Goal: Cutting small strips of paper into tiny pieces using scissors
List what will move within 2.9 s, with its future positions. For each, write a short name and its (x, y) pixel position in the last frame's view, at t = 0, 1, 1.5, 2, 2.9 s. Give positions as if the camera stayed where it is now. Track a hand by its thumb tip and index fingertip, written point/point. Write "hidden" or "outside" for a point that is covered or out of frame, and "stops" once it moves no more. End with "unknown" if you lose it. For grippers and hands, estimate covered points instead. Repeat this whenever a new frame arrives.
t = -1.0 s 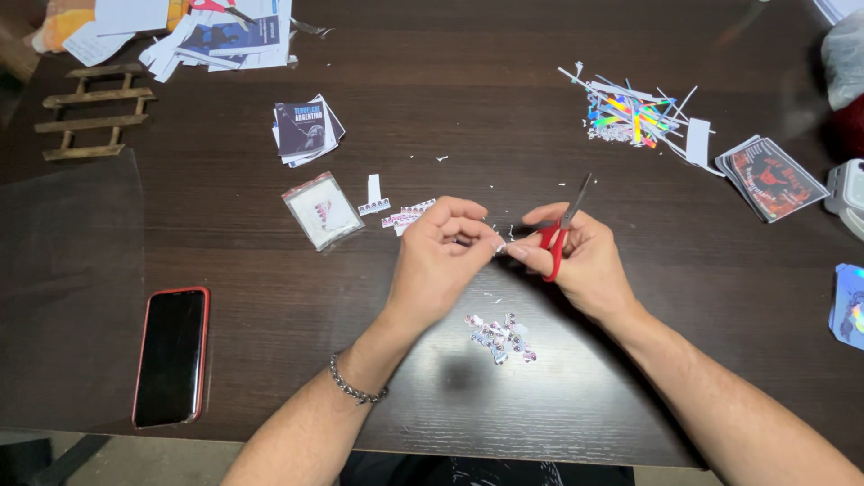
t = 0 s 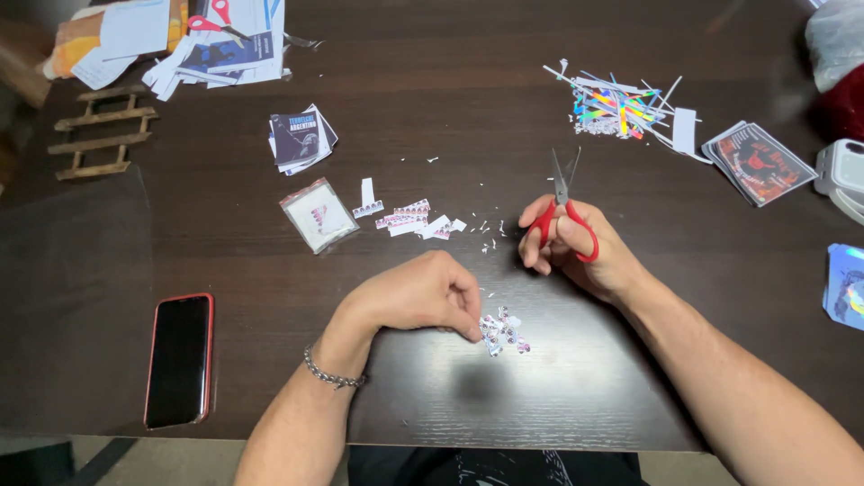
red-handled scissors: (562, 203) (620, 159) (619, 163) (558, 197) (553, 205)
small printed paper strip: (458, 225) (458, 225) (480, 215) (504, 204) (520, 230)
left hand: (474, 337)/(475, 328) (482, 121)/(486, 152) (462, 228)/(474, 210) (492, 201)/(476, 170) (514, 244)/(517, 237)
right hand: (559, 218)/(521, 217) (607, 155)/(574, 167) (605, 159)/(574, 171) (522, 229)/(533, 192) (524, 237)/(528, 204)

